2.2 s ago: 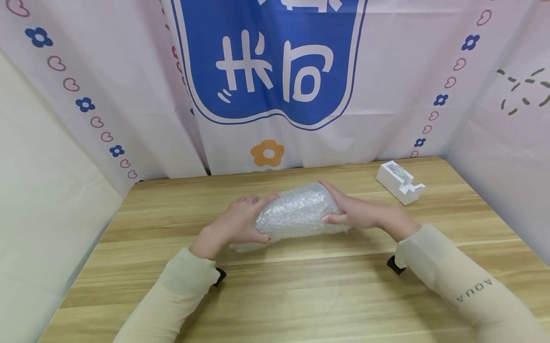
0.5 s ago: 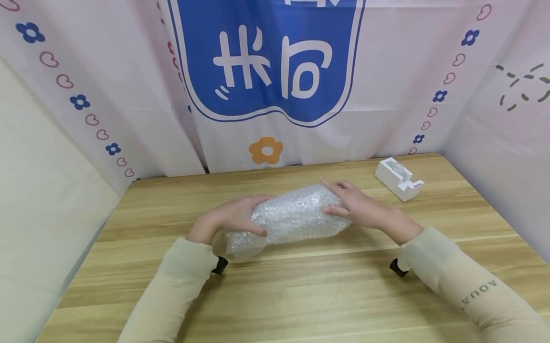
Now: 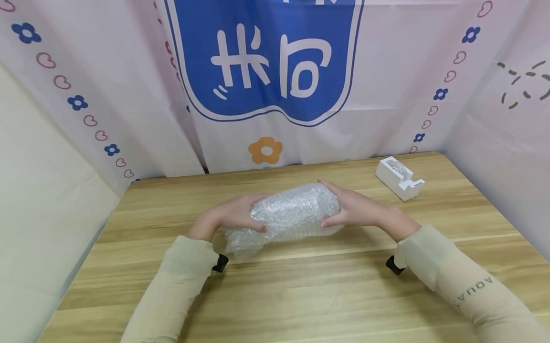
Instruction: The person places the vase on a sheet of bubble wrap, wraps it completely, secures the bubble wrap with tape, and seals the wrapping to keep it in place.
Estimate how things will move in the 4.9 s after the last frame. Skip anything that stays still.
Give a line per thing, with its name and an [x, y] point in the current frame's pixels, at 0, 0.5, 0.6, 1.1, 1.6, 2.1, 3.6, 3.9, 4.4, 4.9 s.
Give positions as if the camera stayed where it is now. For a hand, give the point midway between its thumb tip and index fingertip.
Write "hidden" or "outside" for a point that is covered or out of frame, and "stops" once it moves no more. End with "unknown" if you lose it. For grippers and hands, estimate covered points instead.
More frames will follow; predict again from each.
left hand: [263, 211] [264, 209] [266, 209] [276, 220] [277, 221] [277, 218] [284, 219] stops
right hand: [312, 201] [311, 200] [312, 200] [310, 197] [309, 193] [309, 190] [313, 191] [319, 180] [327, 169] [354, 157]

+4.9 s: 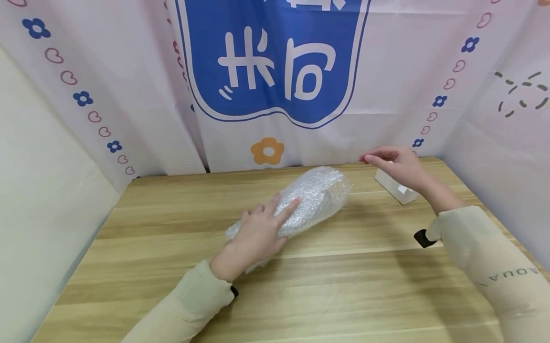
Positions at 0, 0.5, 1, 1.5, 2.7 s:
right hand: [355, 159] [385, 160] [396, 171] [404, 176] [405, 186]

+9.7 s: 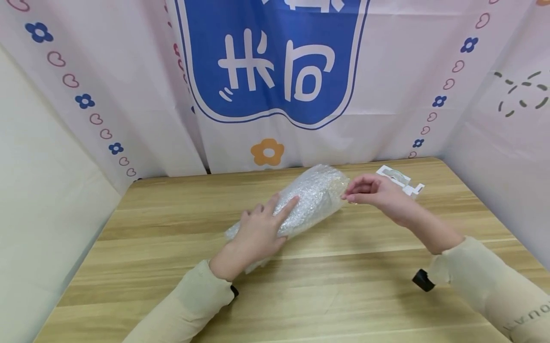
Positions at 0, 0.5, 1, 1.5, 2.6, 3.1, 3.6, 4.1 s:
strip of clear tape: [343, 197] [309, 205] [308, 208] [308, 209] [311, 210] [311, 207] [313, 202] hidden
left hand: [285, 218] [286, 217] [286, 217] [288, 219] [287, 217] [289, 215] [297, 215] unknown
right hand: [339, 196] [310, 206] [310, 209] [311, 210] [319, 208] [315, 209] [313, 202] unknown

